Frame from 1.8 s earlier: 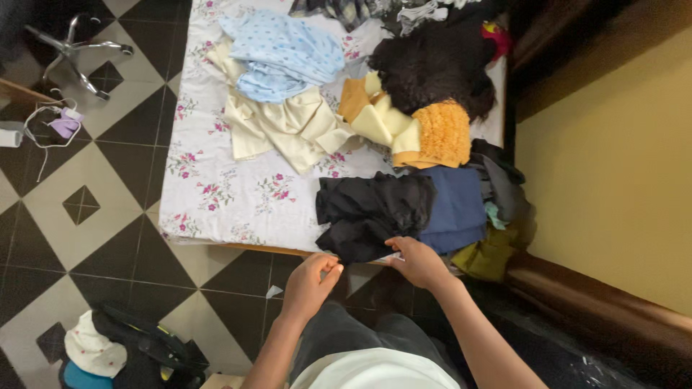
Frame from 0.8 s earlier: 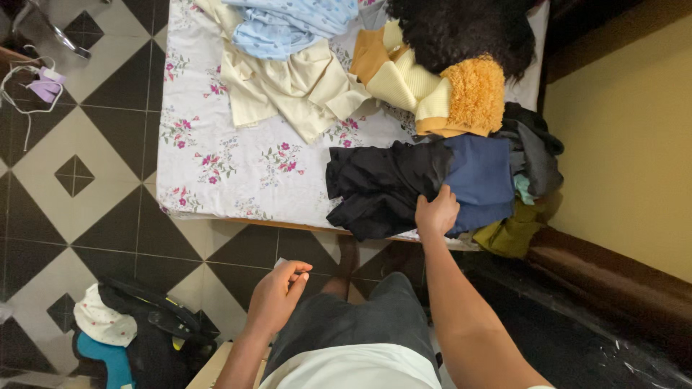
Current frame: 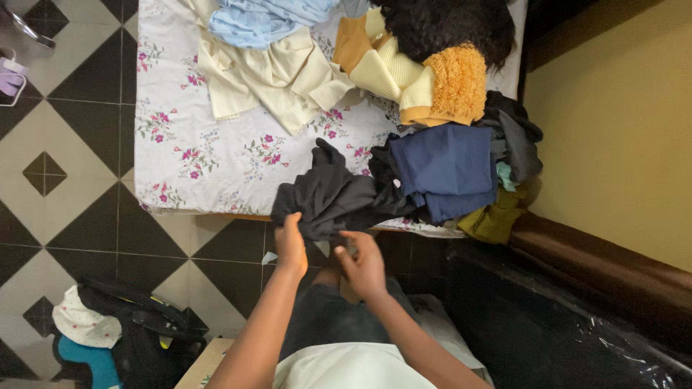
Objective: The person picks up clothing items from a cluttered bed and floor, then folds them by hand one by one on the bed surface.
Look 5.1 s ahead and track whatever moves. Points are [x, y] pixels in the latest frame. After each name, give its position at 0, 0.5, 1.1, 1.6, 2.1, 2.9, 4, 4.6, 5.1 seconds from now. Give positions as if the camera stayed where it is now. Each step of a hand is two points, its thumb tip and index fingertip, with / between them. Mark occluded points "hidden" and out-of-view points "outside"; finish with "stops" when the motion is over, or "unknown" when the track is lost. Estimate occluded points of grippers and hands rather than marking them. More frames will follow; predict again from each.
black garment with zipper seam: [330, 198] [250, 224] [117, 160] [219, 155] [294, 164] [274, 148] [277, 114] [290, 174] [250, 92]
left hand: [299, 212]/[304, 210] [171, 234]/[195, 211] outside [214, 152]/[248, 149] [271, 137]/[300, 133] [97, 109]/[99, 110] [47, 97]/[67, 66] [158, 170]/[139, 152] [69, 62]/[75, 52]
right hand: [342, 251]/[347, 235] [378, 232]/[385, 187] [355, 236]/[355, 216] [369, 289]/[364, 265] [369, 228]/[360, 194] [384, 77]/[389, 82] [424, 54]/[405, 11] [388, 124]/[389, 99] [385, 50]/[379, 29]

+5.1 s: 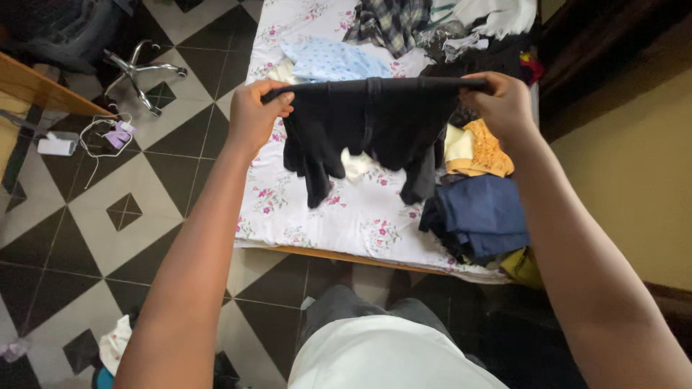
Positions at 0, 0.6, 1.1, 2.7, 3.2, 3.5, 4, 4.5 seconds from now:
black garment with zipper seam: [368, 124] [350, 208] [354, 236] [356, 205] [383, 199] [379, 204] [380, 202] [386, 175]
left hand: [291, 95]/[291, 91] [290, 234]/[295, 227] [298, 233]/[299, 229] [323, 223]/[322, 223] [385, 209]/[390, 198] [360, 212]/[361, 214] [376, 196]/[359, 188] [373, 178]/[375, 185]
right hand: [464, 98]/[460, 87] [426, 246]/[421, 236] [418, 242]/[419, 237] [388, 216]/[388, 220] [400, 233]/[406, 228] [399, 223]/[385, 226] [390, 203]/[389, 214] [393, 190]/[396, 190]

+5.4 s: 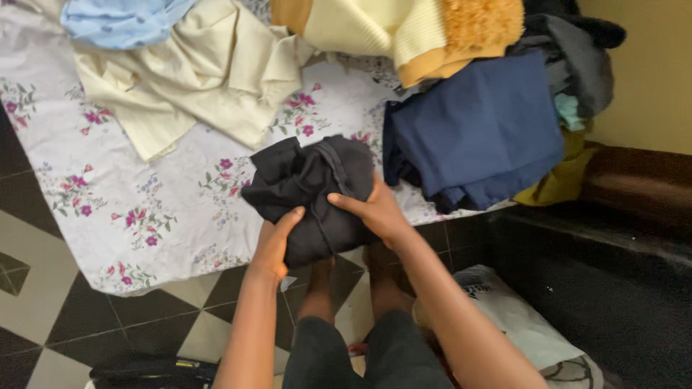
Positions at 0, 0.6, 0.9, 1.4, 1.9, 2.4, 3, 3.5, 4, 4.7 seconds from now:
black garment with zipper seam: [314, 197] [493, 137] [518, 155] [498, 158] [450, 187] [363, 197] [374, 200] [269, 207] stops
folded blue garment: [478, 128] [451, 94] [463, 128] [451, 117] [454, 134] [384, 127] [400, 134] [270, 152] [273, 150] [274, 146]
plain black garment: hidden hidden hidden hidden [487, 120] [487, 120] [487, 120] [487, 120] [487, 120] [452, 144]
left hand: [303, 210]/[301, 201] [479, 154]/[419, 142] [525, 191]/[479, 176] [491, 178]/[440, 158] [429, 201]/[408, 169] [341, 221]/[329, 198] [349, 220]/[339, 198] [254, 227]/[238, 213] [261, 221]/[227, 214] [372, 186]/[351, 153]
right hand: [336, 197]/[348, 170] [512, 135]/[550, 107] [538, 138]/[532, 116] [520, 145]/[535, 128] [471, 190]/[503, 180] [392, 192]/[433, 172] [389, 206]/[435, 184] [290, 205]/[323, 176] [295, 205]/[325, 190] [435, 193]/[432, 178]

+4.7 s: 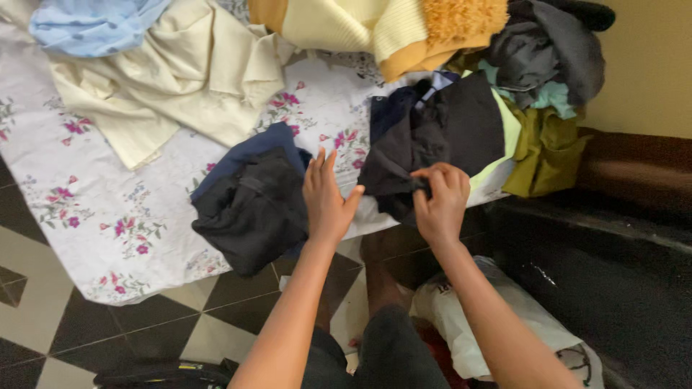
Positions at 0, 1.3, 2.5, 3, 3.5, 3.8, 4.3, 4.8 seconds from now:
plain black garment: [435, 140] [514, 132] [468, 127] [472, 150] [470, 165] [439, 214] [244, 220] [218, 219]
light green garment: [508, 132] [508, 132] [407, 164] [429, 123] [418, 207] [380, 229] [230, 287] [263, 273]
small dark navy garment: [391, 110] [391, 110] [345, 137] [336, 148] stops
blue striped garment: [437, 83] [437, 83] [418, 87] [429, 106] [411, 132] [372, 195] [199, 214] [212, 206]
left hand: [356, 186]/[332, 154] [489, 159]/[485, 141] [345, 136]/[338, 137] [438, 149]/[414, 107] [433, 168]/[401, 154] [398, 237]/[362, 211] [224, 261]/[198, 239] [213, 246]/[170, 218]
right hand: [421, 191]/[417, 176] [549, 112]/[549, 106] [474, 156]/[455, 159] [458, 179]/[456, 176] [482, 173]/[458, 179] [454, 222]/[447, 223] [275, 225]/[293, 193] [260, 218]/[282, 187]

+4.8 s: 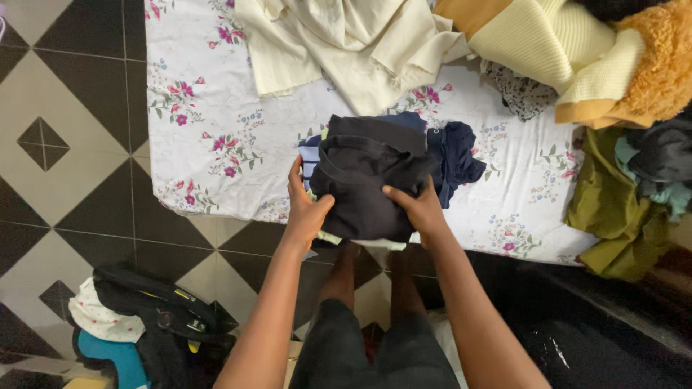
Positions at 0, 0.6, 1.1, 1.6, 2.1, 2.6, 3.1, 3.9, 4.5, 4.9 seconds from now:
plain black garment: [370, 178] [376, 188] [368, 182] [397, 150] [397, 150] [397, 150] [397, 150] hidden hidden hidden
light green garment: [357, 242] [330, 153] [372, 142] stops
small dark navy garment: [456, 157] [456, 157] [456, 157] [449, 155] [359, 195] [361, 182] [370, 188] stops
left hand: [330, 199]/[298, 157] [359, 195]/[332, 173] [358, 204]/[333, 177] [380, 197]/[371, 167] [332, 181]/[328, 155] [368, 201]/[355, 167] [351, 216]/[336, 177] outside outside outside
right hand: [386, 192]/[406, 172] [387, 200]/[426, 163] [391, 192]/[426, 169] [453, 160]/[459, 139] [375, 198]/[382, 167] [371, 204]/[373, 171] [412, 229]/[424, 199] [433, 364]/[419, 333] [109, 385]/[112, 346] outside

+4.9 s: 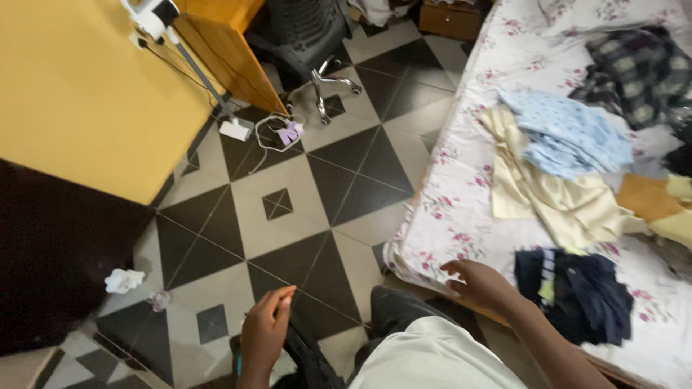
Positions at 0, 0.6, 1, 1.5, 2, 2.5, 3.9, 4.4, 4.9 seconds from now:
light blue patterned garment: [568, 135] [568, 135] [568, 135] [568, 135] [564, 131] [606, 70] outside outside outside
left hand: [286, 298]/[290, 290] [306, 167]/[299, 168] [333, 64]/[335, 67] outside [464, 19]/[462, 27] outside/[550, 3] outside outside outside
right hand: [447, 283]/[441, 269] [370, 153]/[369, 145] [389, 110]/[394, 104] [454, 110]/[465, 113] [522, 120]/[523, 132] [570, 62]/[573, 61] outside [531, 59]/[520, 70] outside

